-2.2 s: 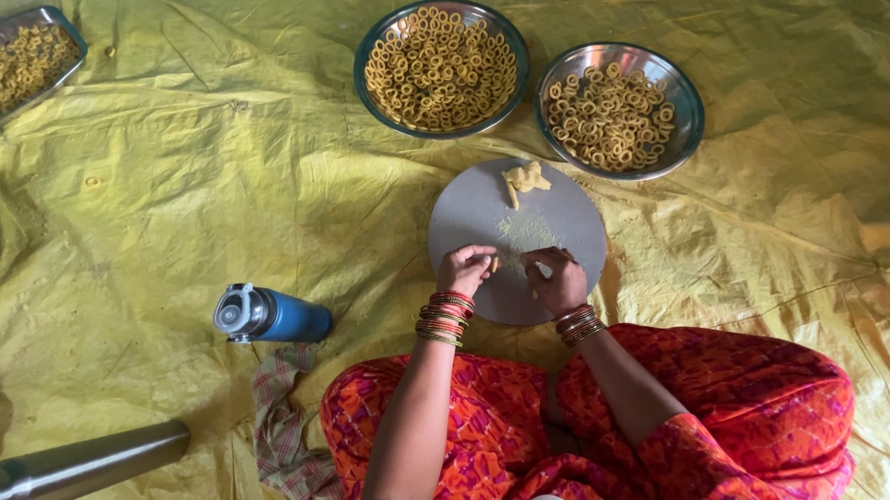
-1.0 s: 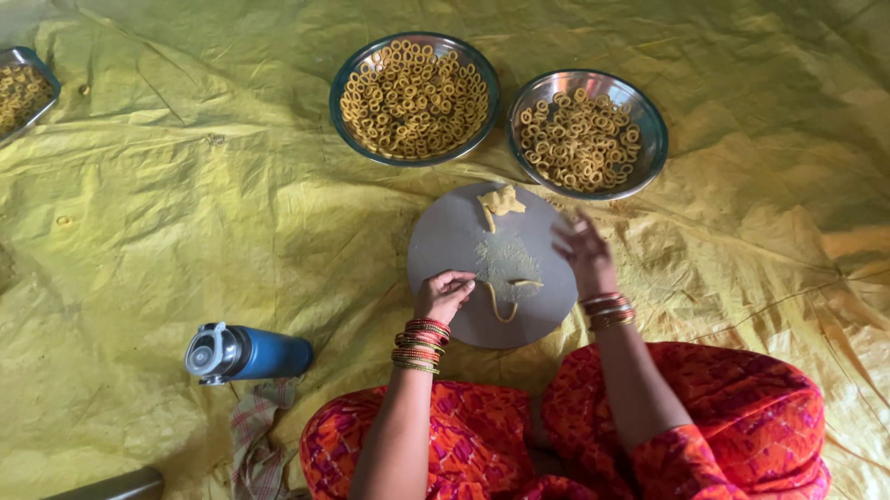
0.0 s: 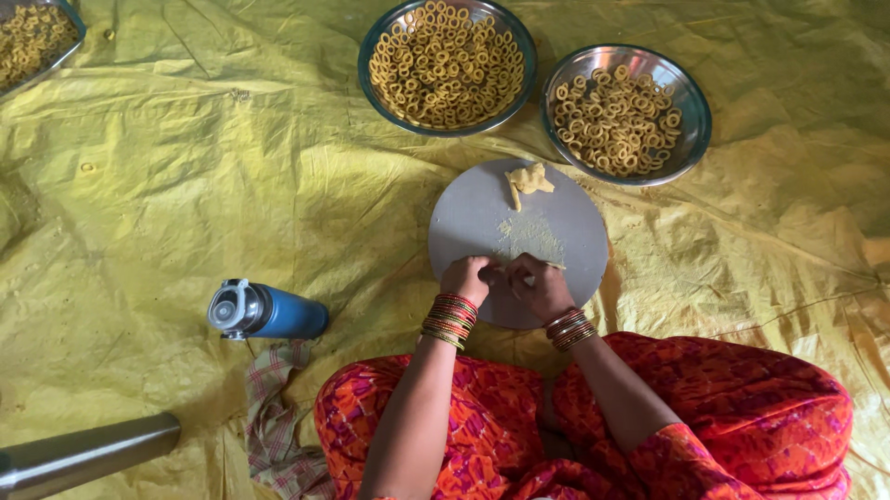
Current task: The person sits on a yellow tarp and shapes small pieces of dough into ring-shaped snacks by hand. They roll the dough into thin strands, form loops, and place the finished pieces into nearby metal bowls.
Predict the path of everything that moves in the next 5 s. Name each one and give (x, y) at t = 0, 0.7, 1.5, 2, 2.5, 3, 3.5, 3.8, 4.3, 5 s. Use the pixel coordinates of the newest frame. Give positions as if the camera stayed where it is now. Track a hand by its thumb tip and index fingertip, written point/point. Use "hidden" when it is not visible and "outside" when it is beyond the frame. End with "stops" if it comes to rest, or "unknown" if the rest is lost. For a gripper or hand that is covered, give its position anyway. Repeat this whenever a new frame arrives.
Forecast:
left hand: (486, 276)/(496, 264) (490, 274)/(491, 265) (489, 252)/(489, 244) (489, 249)/(492, 244) (489, 267)/(496, 255) (496, 265)/(496, 256) (497, 265)/(498, 252) (494, 260)/(504, 248) (497, 263)/(501, 250) (494, 262)/(497, 259)
right hand: (513, 279)/(511, 271) (515, 276)/(512, 268) (518, 273)/(515, 260) (516, 272)/(512, 259) (501, 273)/(501, 264) (519, 264)/(516, 254) (521, 267)/(513, 254) (527, 266)/(510, 253) (515, 268)/(504, 267) (524, 265)/(515, 252)

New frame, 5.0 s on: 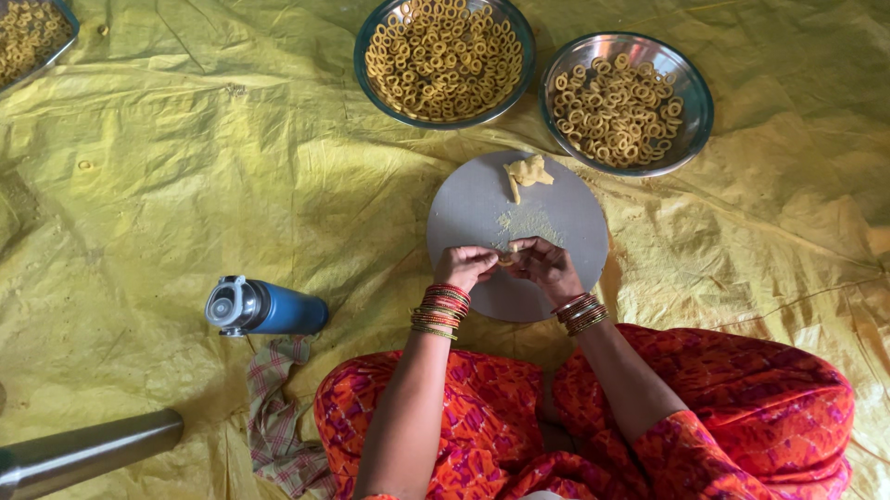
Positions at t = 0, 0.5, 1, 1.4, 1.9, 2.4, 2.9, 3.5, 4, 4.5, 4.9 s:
thin dough strand: hidden hidden hidden hidden hidden hidden (504, 265) (505, 269) (518, 267) stops
left hand: (494, 256)/(497, 253) (498, 257)/(496, 258) (501, 258)/(497, 263) (502, 264)/(501, 263) (493, 256)/(497, 256) (491, 247)/(495, 251) (489, 246)/(490, 242) (492, 268)/(495, 252) (508, 257)/(512, 262) (510, 272)/(516, 265) (510, 259)/(519, 254)
right hand: (523, 258)/(514, 246) (517, 256)/(508, 247) (515, 264)/(504, 251) (512, 264)/(506, 253) (518, 252)/(507, 247) (524, 255)/(514, 250) (608, 170)/(592, 164) (517, 275)/(514, 269) (534, 274)/(528, 265) (539, 271)/(540, 259) (540, 276)/(530, 265)

